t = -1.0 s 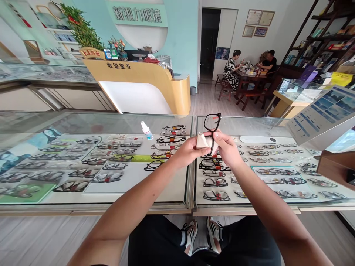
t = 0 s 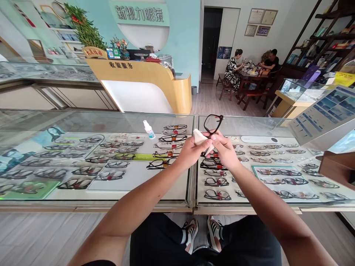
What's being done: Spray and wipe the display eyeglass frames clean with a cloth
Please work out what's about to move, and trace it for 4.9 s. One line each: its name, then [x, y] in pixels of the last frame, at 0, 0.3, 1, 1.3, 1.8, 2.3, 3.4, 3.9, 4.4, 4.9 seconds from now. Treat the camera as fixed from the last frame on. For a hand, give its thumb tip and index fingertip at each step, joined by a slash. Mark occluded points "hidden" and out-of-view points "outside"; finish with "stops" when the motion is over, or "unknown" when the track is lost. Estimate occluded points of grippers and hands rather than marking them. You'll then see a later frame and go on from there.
black-framed eyeglasses: [211, 134] [212, 135] [227, 124] [222, 130] [217, 141] [212, 135] [217, 72] [218, 74] stops
white cleaning cloth: [202, 140] [199, 140] [185, 129] [191, 142] [194, 143] [191, 140] [171, 99] [179, 97] stops
left hand: [213, 141]/[211, 137] [207, 134]/[211, 137] [198, 128]/[192, 134] [208, 139]/[192, 143] [211, 147]/[202, 124] [207, 142]/[194, 122] [208, 95]/[163, 41] [208, 94]/[172, 46] [209, 94]/[171, 48] [210, 97]/[171, 47]
right hand: [211, 137]/[203, 143] [209, 138]/[205, 146] [231, 122]/[222, 127] [225, 126]/[216, 139] [218, 137]/[216, 151] [230, 127]/[225, 128] [237, 96]/[264, 49] [236, 95]/[258, 56] stops

